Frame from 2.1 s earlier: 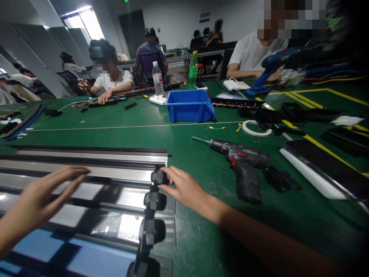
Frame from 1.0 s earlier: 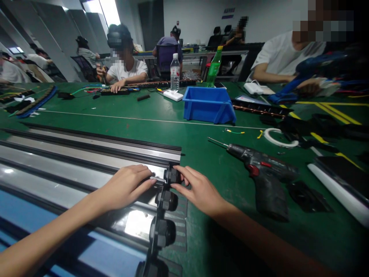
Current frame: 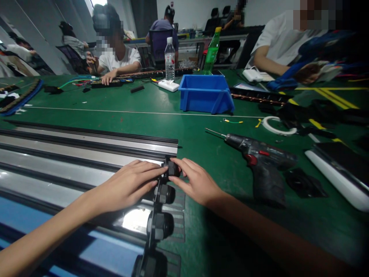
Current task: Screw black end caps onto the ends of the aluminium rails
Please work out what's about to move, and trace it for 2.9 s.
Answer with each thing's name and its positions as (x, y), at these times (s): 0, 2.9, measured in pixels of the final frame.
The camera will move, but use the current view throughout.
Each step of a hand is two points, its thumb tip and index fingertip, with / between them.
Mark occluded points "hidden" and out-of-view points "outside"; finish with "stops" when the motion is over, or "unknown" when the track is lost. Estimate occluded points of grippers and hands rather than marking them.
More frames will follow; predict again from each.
left hand: (155, 184)/(169, 170) (122, 251)/(139, 234)
right hand: (171, 179)/(171, 161) (160, 250)/(159, 213)

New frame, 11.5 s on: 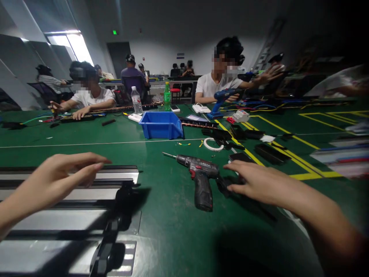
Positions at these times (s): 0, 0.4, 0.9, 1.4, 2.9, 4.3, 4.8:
black end cap with cable gland: (227, 185) (229, 188) (152, 173) (146, 175) (138, 177) (141, 177) (141, 177)
left hand: (99, 167)/(108, 161) (109, 170)/(114, 166) (109, 170)/(114, 167) (113, 171)/(115, 171) stops
right hand: (232, 184)/(225, 170) (228, 193)/(225, 185) (144, 180)/(153, 175) (142, 182)/(145, 169) (142, 191)/(138, 175) (207, 148)/(208, 148) unknown

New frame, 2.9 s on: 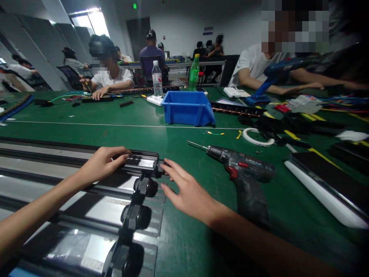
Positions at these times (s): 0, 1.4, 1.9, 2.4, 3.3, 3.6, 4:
right hand: (164, 186)/(160, 165) (254, 142)/(255, 141) unknown

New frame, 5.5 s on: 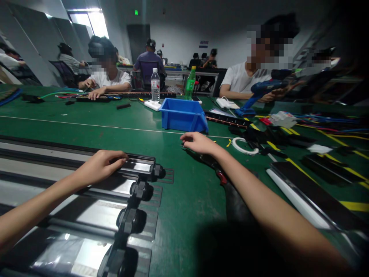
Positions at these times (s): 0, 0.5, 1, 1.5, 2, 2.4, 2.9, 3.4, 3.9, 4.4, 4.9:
black and red cordless drill: (227, 182) (227, 182) (233, 179) (240, 177) (270, 156) (236, 158) (223, 165) (221, 165) (222, 167) (218, 168) (218, 169)
small screw: (182, 142) (181, 148) (181, 148) (182, 145) (173, 130) (166, 118) (166, 143) (163, 149) (164, 156) (161, 160) (159, 162)
left hand: (126, 161)/(129, 161) (126, 161)/(129, 162) (128, 162)/(129, 162) (127, 163)/(129, 162) (127, 162)/(129, 162) (127, 161)/(130, 162) (150, 172)/(144, 167) (154, 174)/(148, 173) stops
right hand: (181, 144)/(180, 142) (213, 162)/(229, 172) (225, 188)/(240, 211) (243, 189)/(249, 205) (291, 155)/(253, 157) (244, 151)/(219, 159) (220, 162)/(213, 170) (221, 164)/(209, 173) (223, 167)/(214, 180) (224, 168)/(213, 182) (224, 170)/(213, 183)

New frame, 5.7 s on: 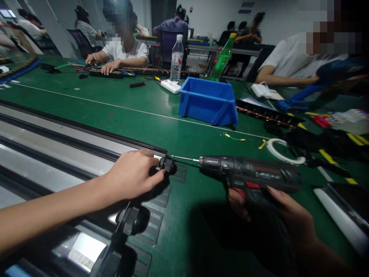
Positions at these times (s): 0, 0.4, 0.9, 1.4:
right hand: (262, 182)/(242, 200) (257, 183)/(241, 198) (246, 185)/(245, 203) (242, 185)/(242, 203)

